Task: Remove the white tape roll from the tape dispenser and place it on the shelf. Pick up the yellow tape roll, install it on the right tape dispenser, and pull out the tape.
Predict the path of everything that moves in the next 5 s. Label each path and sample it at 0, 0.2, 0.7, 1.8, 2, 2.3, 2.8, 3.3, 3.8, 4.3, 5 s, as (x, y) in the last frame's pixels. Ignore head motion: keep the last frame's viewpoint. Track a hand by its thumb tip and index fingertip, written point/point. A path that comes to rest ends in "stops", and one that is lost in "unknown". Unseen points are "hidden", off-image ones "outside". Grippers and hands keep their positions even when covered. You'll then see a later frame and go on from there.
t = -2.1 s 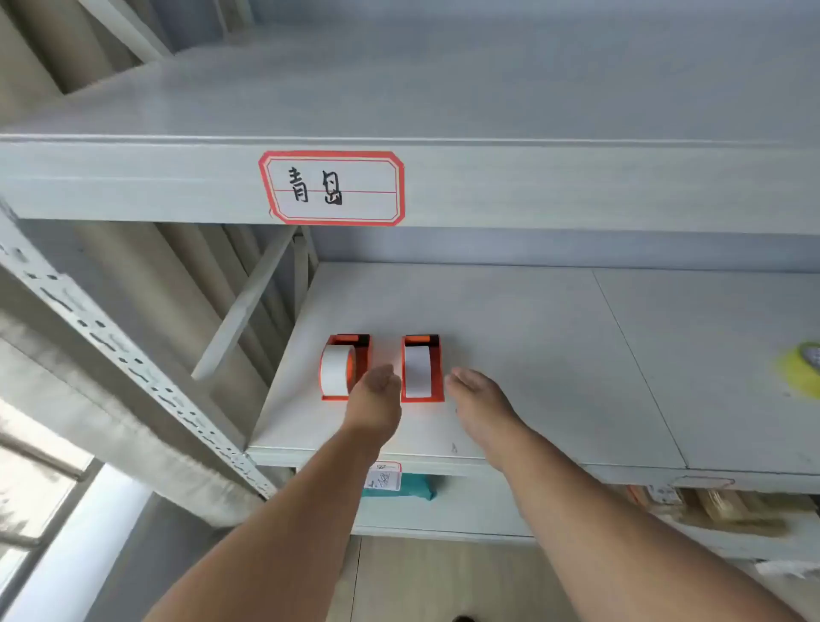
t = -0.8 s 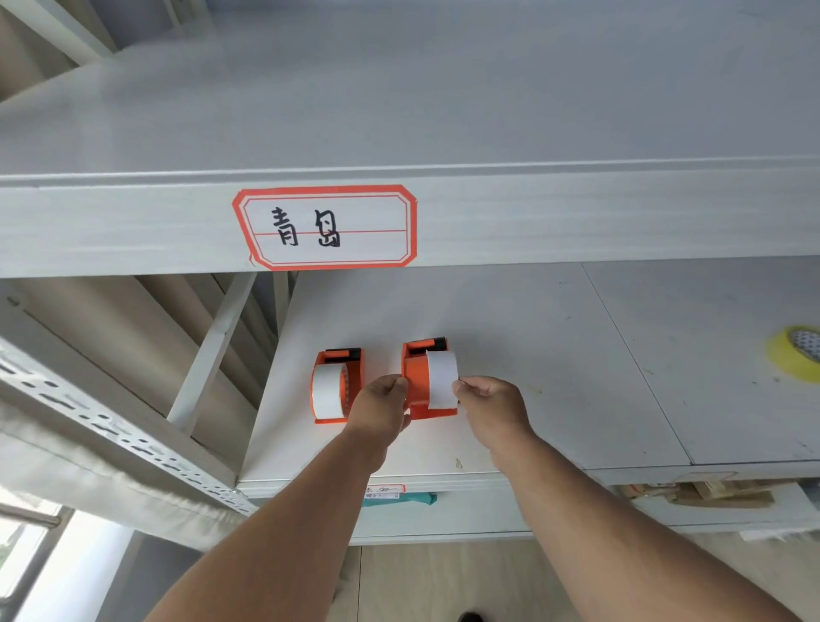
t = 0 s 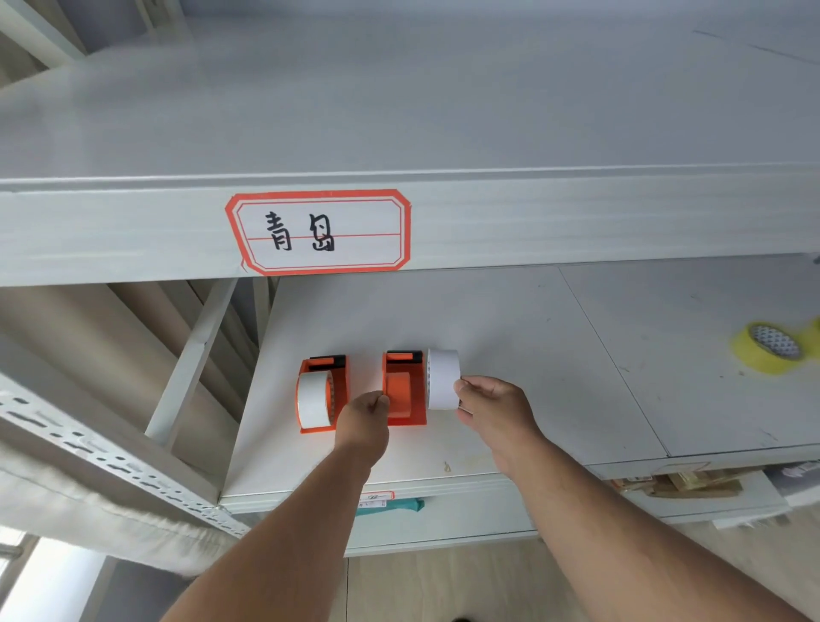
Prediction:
white tape roll: (443, 380) (446, 385) (523, 408) outside outside outside outside outside outside outside outside
yellow tape roll: (814, 337) (814, 337) (814, 337) (814, 337) (814, 337) (814, 337) (814, 337) (814, 337) (814, 337) (814, 337) outside
left hand: (380, 396)/(386, 395) (381, 399)/(382, 391) (509, 421)/(522, 438) outside outside outside outside outside outside outside outside
right hand: (457, 385)/(454, 381) (460, 392)/(458, 389) (538, 420)/(537, 415) outside outside outside outside outside outside outside outside

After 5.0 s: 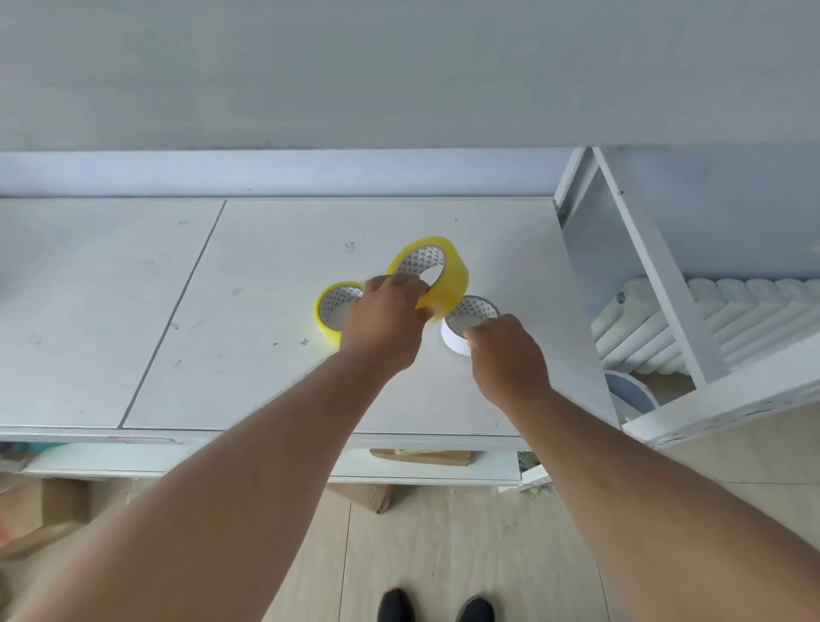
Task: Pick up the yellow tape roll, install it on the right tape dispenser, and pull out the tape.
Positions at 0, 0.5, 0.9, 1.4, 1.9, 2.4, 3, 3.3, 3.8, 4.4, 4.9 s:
yellow tape roll: (428, 277) (412, 317) (358, 349) (38, 510) outside outside outside outside outside outside outside
left hand: (424, 307)/(424, 292) (392, 351)/(400, 327) (320, 403)/(343, 354) outside/(45, 524) outside outside outside outside outside outside outside
right hand: (488, 349)/(473, 333) (449, 367)/(438, 303) (351, 419)/(368, 386) outside/(25, 548) outside outside outside outside outside outside outside

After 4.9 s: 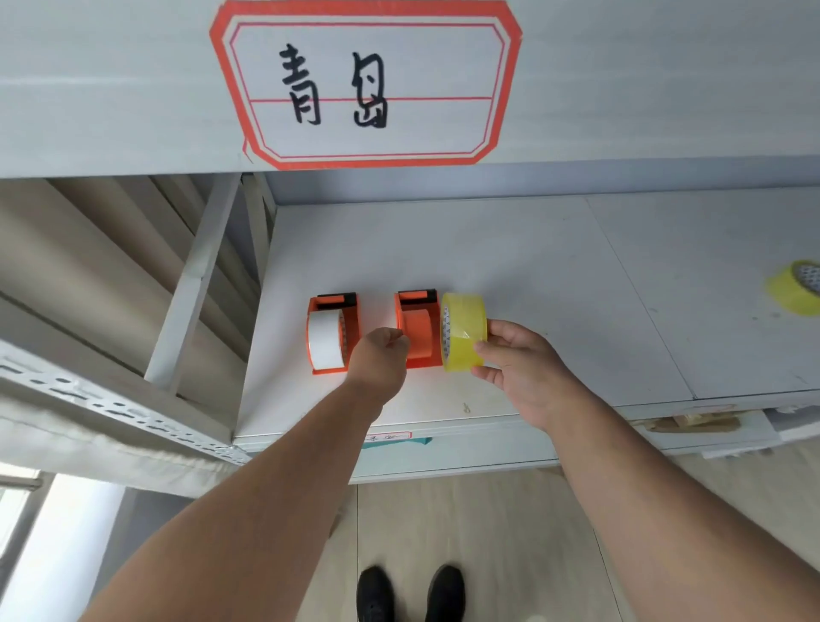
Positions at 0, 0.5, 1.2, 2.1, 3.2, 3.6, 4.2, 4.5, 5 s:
orange tape dispenser: (419, 330) (415, 335) (409, 336) (415, 339) (420, 344) (420, 344) (411, 341) (411, 347) (408, 357)
yellow tape roll: (463, 331) (446, 333) (430, 329) (419, 349) (417, 357) (417, 357) (410, 360) (414, 367) (410, 372)
left hand: (399, 336)/(404, 336) (403, 326)/(415, 340) (397, 332)/(411, 342) (397, 357)/(419, 359) (426, 360)/(415, 368) (427, 350)/(421, 367) (420, 366)/(408, 357) (424, 375)/(406, 362) (419, 378)/(408, 366)
right hand: (474, 345)/(464, 328) (455, 345)/(446, 328) (446, 343)/(435, 325) (425, 375)/(426, 319) (464, 298)/(461, 301) (471, 282)/(461, 284) (464, 320)/(471, 322) (467, 324)/(471, 325) (422, 335)/(440, 338)

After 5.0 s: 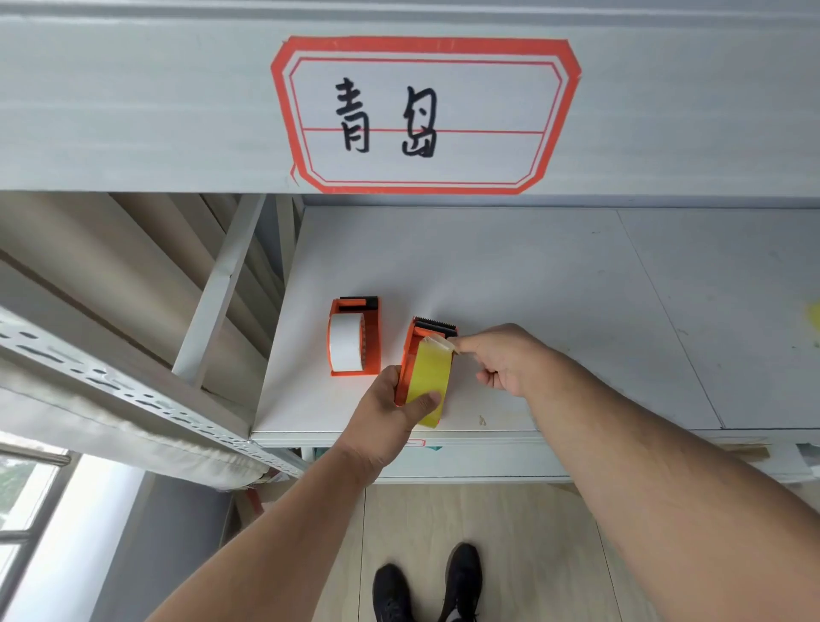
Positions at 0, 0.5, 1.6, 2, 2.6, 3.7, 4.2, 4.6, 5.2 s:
orange tape dispenser: (427, 365) (424, 368) (436, 363) (435, 364) (438, 366) (430, 362) (444, 360) (443, 351) (456, 353)
yellow tape roll: (428, 381) (423, 382) (429, 384) (423, 384) (424, 386) (424, 376) (439, 381) (440, 378) (452, 378)
left hand: (437, 388)/(426, 375) (438, 361)/(427, 375) (441, 383)/(436, 375) (435, 375)/(433, 374) (435, 381)/(431, 383) (436, 368)/(439, 365) (432, 336)/(430, 349) (437, 348)/(425, 353) (449, 343)/(439, 352)
right hand: (441, 344)/(459, 349) (442, 346)/(456, 352) (470, 292)/(478, 304) (448, 284)/(463, 290) (464, 306)/(479, 296) (460, 293)/(454, 294) (468, 289)/(461, 298) (466, 278)/(461, 288) (462, 273)/(464, 273)

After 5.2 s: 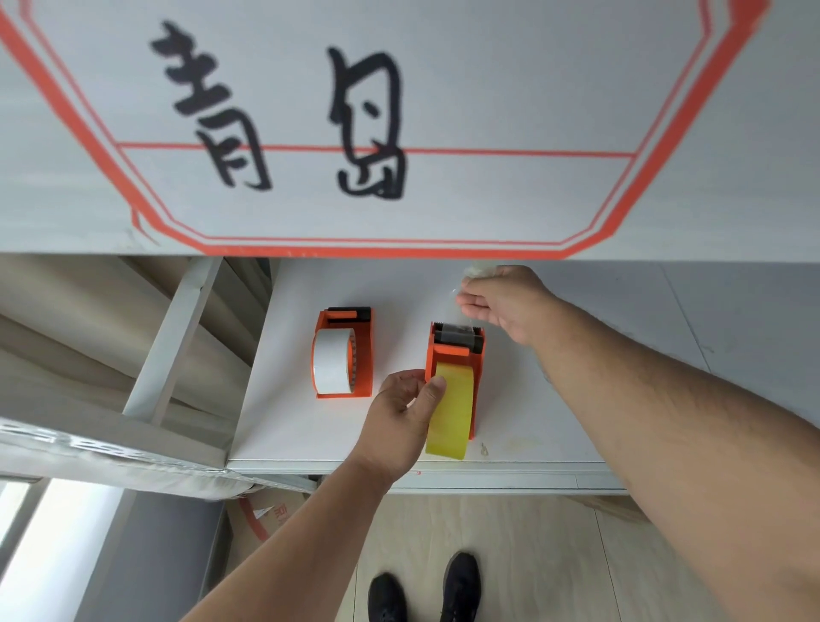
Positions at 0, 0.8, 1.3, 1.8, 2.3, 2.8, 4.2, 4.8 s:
orange tape dispenser: (455, 380) (455, 397) (452, 398) (442, 399) (436, 331) (443, 348) (463, 381) (428, 360)
yellow tape roll: (450, 409) (434, 432) (430, 431) (417, 438) (416, 360) (429, 354) (439, 387) (418, 350)
left hand: (447, 371)/(436, 375) (417, 397)/(434, 420) (436, 413)/(428, 415) (418, 425)/(415, 423) (414, 359)/(419, 338) (420, 323)/(428, 330) (424, 366)/(440, 358) (413, 342)/(422, 333)
right hand: (463, 283)/(466, 283) (486, 275)/(481, 256) (503, 267)/(499, 269) (511, 278)/(505, 272) (464, 348)/(465, 367) (440, 399)/(443, 421) (530, 319)/(523, 333) (430, 434)/(434, 462)

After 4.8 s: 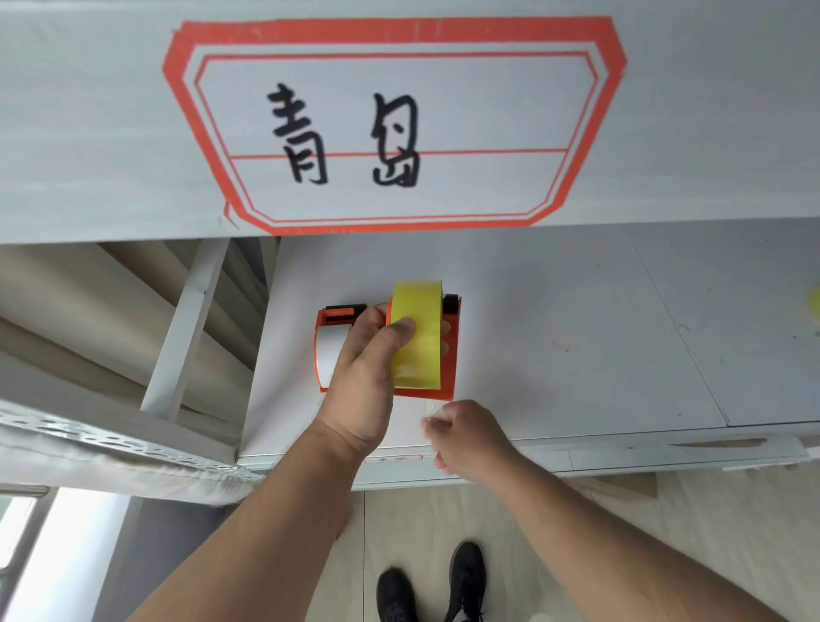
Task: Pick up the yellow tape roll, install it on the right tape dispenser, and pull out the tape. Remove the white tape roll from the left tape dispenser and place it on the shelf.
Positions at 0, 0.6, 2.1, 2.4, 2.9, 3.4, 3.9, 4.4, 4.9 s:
yellow tape roll: (416, 335) (430, 347) (422, 361) stops
left hand: (411, 328)/(419, 319) (422, 350)/(426, 335) (426, 360)/(421, 358) (431, 363)/(427, 357) (437, 362)/(429, 357) (422, 365)/(406, 347) (336, 382)/(324, 372) (304, 359)/(296, 344) (320, 365)/(330, 357)
right hand: (430, 419)/(435, 445) (427, 412)/(415, 425) (436, 393)/(432, 392) (448, 399)/(438, 393) (458, 408)/(447, 403) (475, 411)/(459, 408) (478, 396)/(472, 399) (388, 443)/(380, 431) (352, 379)/(363, 354)

